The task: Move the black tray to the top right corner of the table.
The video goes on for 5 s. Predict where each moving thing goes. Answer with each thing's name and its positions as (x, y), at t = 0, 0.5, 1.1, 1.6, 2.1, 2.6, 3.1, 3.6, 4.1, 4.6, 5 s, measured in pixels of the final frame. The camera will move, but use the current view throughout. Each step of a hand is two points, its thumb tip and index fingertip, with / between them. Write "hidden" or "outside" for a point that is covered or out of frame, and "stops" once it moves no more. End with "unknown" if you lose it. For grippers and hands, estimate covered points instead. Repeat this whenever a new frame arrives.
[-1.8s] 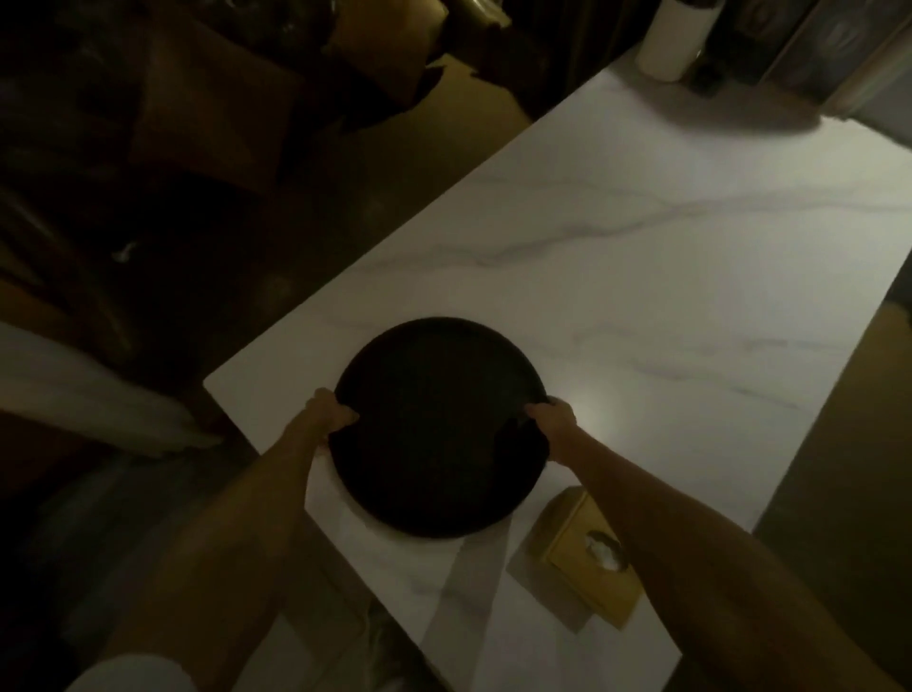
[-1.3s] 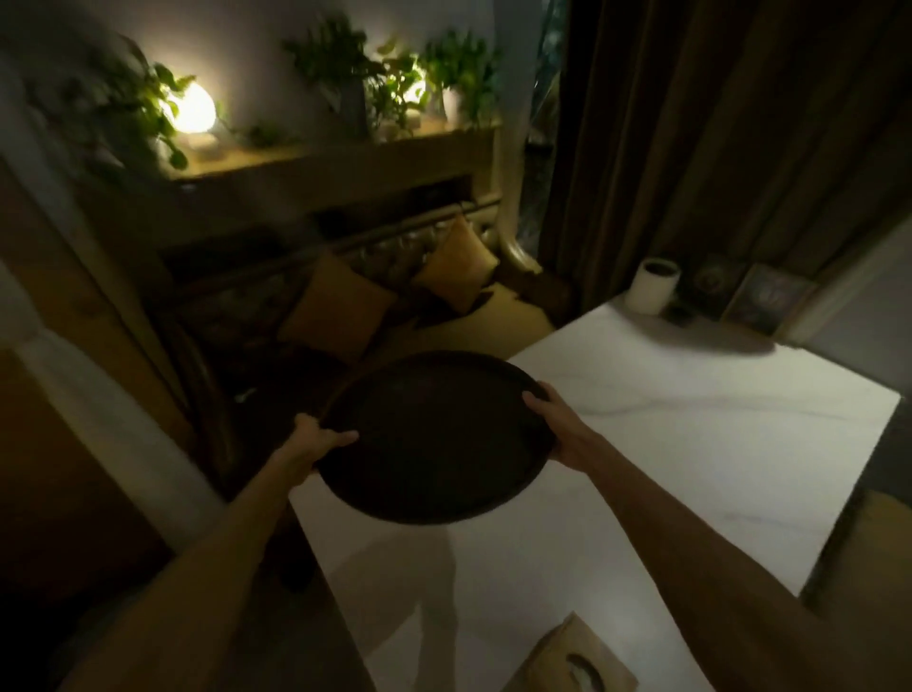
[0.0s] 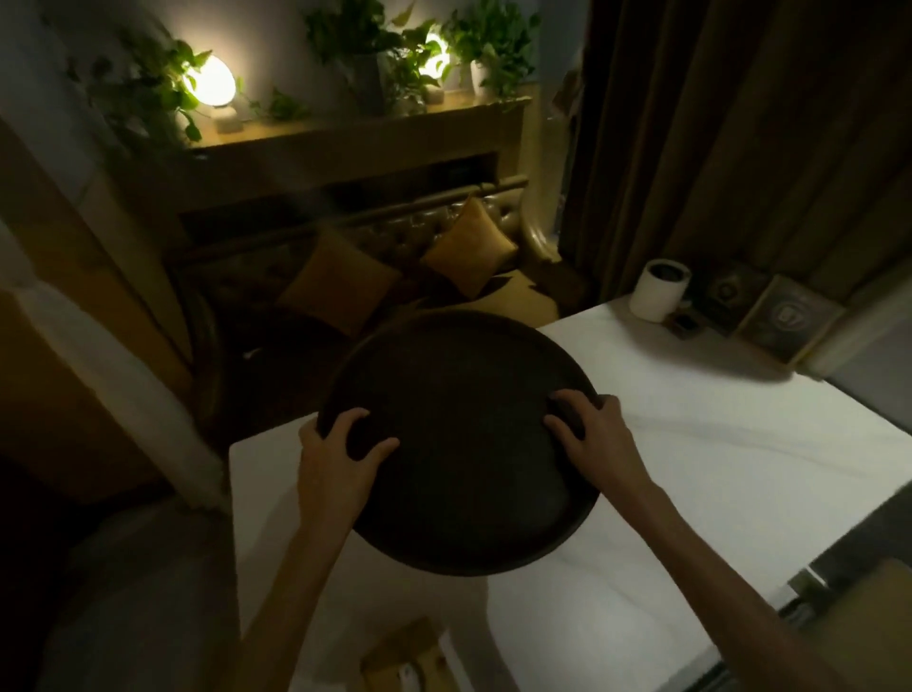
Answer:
round black tray: (460, 442) (586, 410) (669, 377) (747, 399) (735, 409) (711, 420) (711, 413) (713, 402) (713, 401) (717, 392) (719, 391)
left hand: (395, 433)/(364, 407) (547, 391)/(520, 373) (652, 356)/(606, 347) (735, 367)/(695, 365) (723, 396)/(685, 379) (679, 407)/(652, 397) (688, 406)/(651, 388) (690, 391)/(653, 369) (690, 391)/(655, 368) (671, 379)/(648, 385) (613, 389)/(604, 389)
right hand: (549, 415)/(553, 390) (670, 380)/(672, 355) (755, 338)/(750, 333) (819, 376)/(818, 375) (800, 389)/(806, 387) (786, 411)/(800, 407) (785, 408)/(797, 401) (781, 400)/(795, 395) (782, 398)/(796, 393) (763, 390)/(770, 382) (682, 375)/(669, 375)

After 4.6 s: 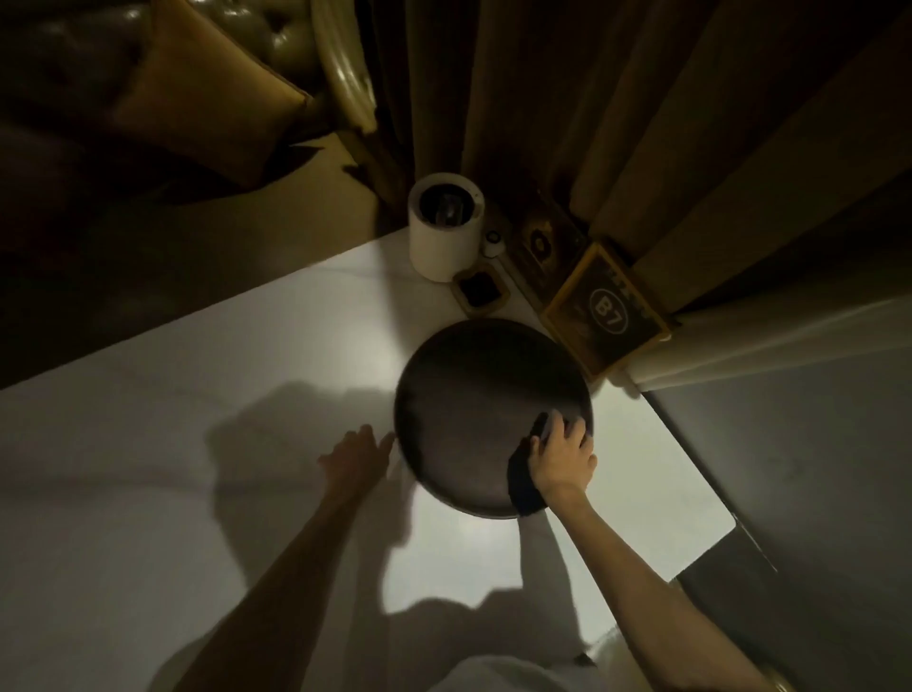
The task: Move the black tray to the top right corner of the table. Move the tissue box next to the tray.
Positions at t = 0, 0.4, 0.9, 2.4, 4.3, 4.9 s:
yellow wooden tissue box: hidden outside outside outside (646, 508) (637, 466)
left hand: (388, 431)/(366, 428) (142, 565)/(148, 546) outside outside unknown
right hand: (535, 441)/(554, 421) (313, 509)/(302, 499) outside outside (698, 545)/(703, 486) unknown

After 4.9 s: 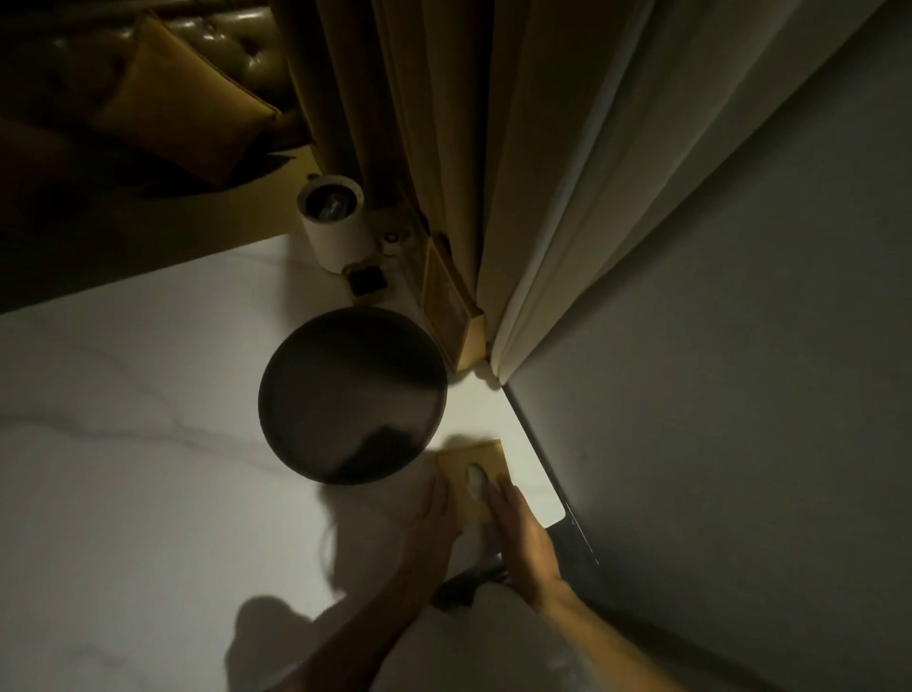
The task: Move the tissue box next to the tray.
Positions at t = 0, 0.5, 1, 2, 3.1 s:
yellow wooden tissue box: (475, 455) (482, 425) stops

